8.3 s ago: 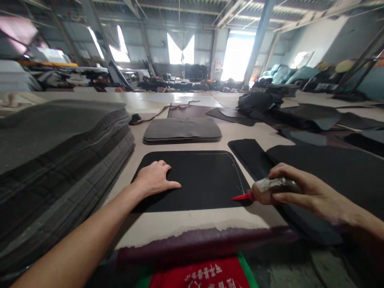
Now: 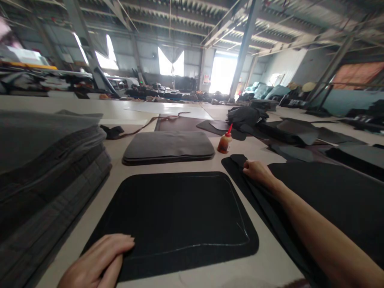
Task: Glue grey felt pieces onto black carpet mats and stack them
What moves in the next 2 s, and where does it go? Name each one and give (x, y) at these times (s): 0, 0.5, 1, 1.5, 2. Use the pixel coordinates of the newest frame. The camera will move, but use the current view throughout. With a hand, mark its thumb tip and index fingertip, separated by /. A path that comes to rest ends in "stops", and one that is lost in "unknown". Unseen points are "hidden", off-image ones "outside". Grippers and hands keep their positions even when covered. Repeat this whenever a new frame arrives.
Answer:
dark fabric strip: (279, 214) (288, 208) (306, 212) (271, 224) (266, 225)
right hand: (247, 169)/(245, 170) (266, 161)/(265, 162) (289, 186)/(286, 190) (270, 246)/(264, 256) (277, 231)/(266, 215)

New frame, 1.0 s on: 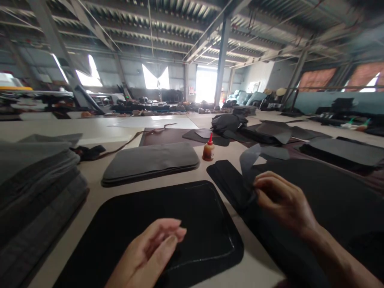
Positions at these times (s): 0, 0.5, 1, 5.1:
dark fabric strip: (273, 212) (244, 227) (237, 228) (158, 273)
left hand: (170, 240)/(178, 231) (206, 216)/(206, 224) (220, 249)/(220, 262) outside
right hand: (257, 189)/(256, 193) (246, 252)/(240, 264) (254, 235)/(242, 220) unknown

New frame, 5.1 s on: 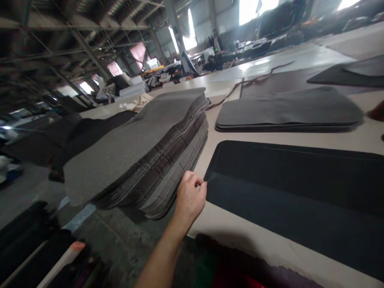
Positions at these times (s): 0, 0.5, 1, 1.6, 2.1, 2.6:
black carpet mat: (294, 184) (294, 184) (294, 184) (294, 184) (295, 216) (287, 207)
dark fabric strip: (288, 214) (298, 215) (298, 215) (298, 215) (295, 248) (291, 239)
left hand: (202, 183)/(202, 188) (201, 183)/(203, 178) (312, 262)/(295, 206) (243, 226)/(236, 183) (215, 247)/(226, 209) (218, 248)/(225, 206)

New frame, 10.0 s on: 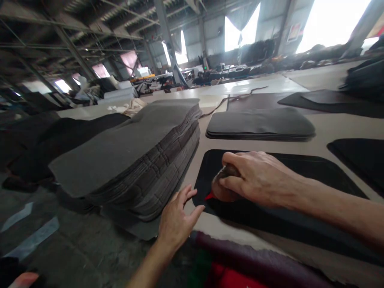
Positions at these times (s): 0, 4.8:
grey felt sheet: (129, 140) (114, 106)
left hand: (198, 205)/(192, 187) outside/(1, 155)
right hand: (227, 178)/(233, 176) (214, 145)/(212, 143)

